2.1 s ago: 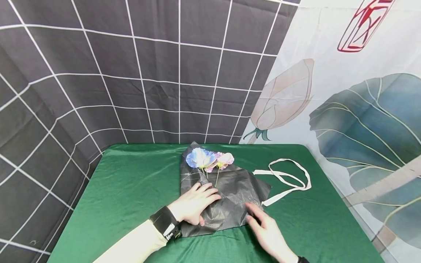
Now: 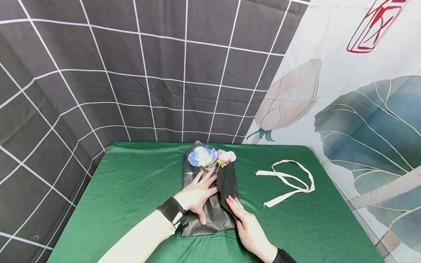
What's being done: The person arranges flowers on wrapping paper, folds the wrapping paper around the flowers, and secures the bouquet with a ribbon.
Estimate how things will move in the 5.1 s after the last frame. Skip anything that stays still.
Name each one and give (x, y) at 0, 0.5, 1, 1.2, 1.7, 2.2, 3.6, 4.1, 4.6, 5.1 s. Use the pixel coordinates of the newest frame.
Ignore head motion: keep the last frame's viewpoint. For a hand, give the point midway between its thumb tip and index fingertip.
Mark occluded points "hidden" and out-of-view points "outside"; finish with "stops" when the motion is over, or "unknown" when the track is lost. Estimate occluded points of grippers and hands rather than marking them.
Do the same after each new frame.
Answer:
flower bouquet in black wrapping paper: (213, 193) (211, 192) (210, 191) (209, 191) (206, 191) (206, 191) (202, 190) stops
left hand: (215, 207) (213, 207) (213, 208) (204, 218) (212, 201) (208, 200) (197, 219) (196, 219) (197, 215) (181, 198)
right hand: (232, 209) (225, 212) (230, 212) (226, 214) (216, 217) (213, 218) (210, 224) (210, 225) stops

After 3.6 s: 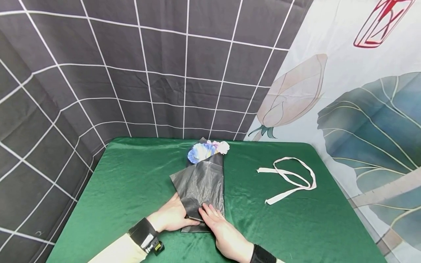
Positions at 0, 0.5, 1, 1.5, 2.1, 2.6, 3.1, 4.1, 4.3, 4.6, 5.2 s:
left hand: (198, 216) (197, 216) (198, 212) (182, 195) (203, 219) (202, 218) (205, 229) stops
right hand: (211, 221) (211, 222) (210, 224) (211, 225) (208, 221) (212, 223) (214, 227) (216, 184) (217, 175) (218, 168) (220, 160)

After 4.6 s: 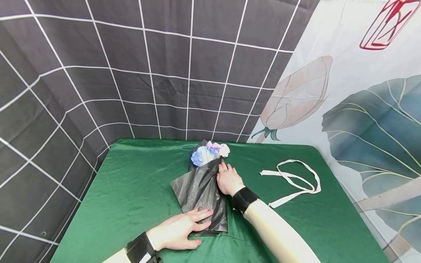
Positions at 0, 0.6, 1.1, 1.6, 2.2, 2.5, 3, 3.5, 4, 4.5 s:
right hand: (221, 170) (223, 162) (223, 161) (217, 169) (204, 179) (209, 196) (216, 237) unknown

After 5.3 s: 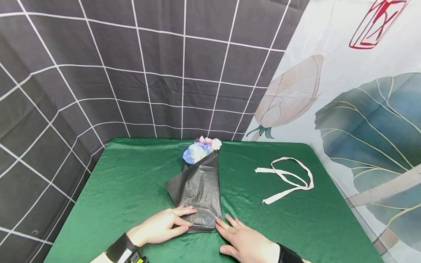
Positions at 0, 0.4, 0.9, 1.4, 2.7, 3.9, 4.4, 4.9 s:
flower bouquet in black wrapping paper: (199, 186) (197, 187) (194, 187) (194, 188) (193, 194) hidden hidden (117, 189)
left hand: (193, 228) (188, 221) (172, 207) (172, 196) (187, 207) unknown
right hand: (219, 239) (214, 222) (210, 221) (205, 228) (216, 198) (220, 196) stops

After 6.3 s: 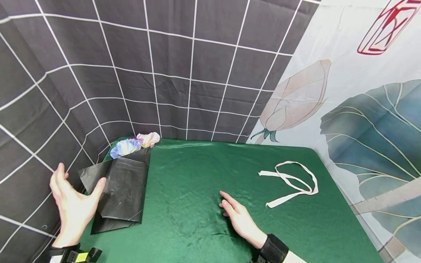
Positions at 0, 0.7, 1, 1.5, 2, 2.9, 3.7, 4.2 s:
white ribbon: (295, 186) (295, 186) (295, 186) (295, 186) (295, 186) (291, 182) (283, 172) (254, 182)
left hand: (82, 174) (110, 178) (107, 186) (103, 183) (121, 176) (193, 177) (201, 177) (216, 174)
right hand: (224, 197) (224, 197) (224, 197) (224, 198) (230, 194) (291, 180) (271, 175) (217, 200)

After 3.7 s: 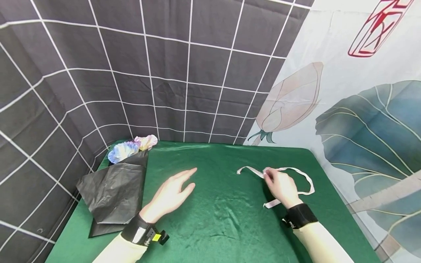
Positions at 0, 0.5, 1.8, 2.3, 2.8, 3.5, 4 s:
white ribbon: (280, 172) (251, 182) (230, 184) (232, 185) (233, 198) stops
left hand: (198, 177) (213, 175) (196, 184) (176, 177) (168, 189) (166, 188) (131, 179)
right hand: (267, 175) (215, 201) (258, 190) (282, 194) (301, 196) (301, 193) (300, 186)

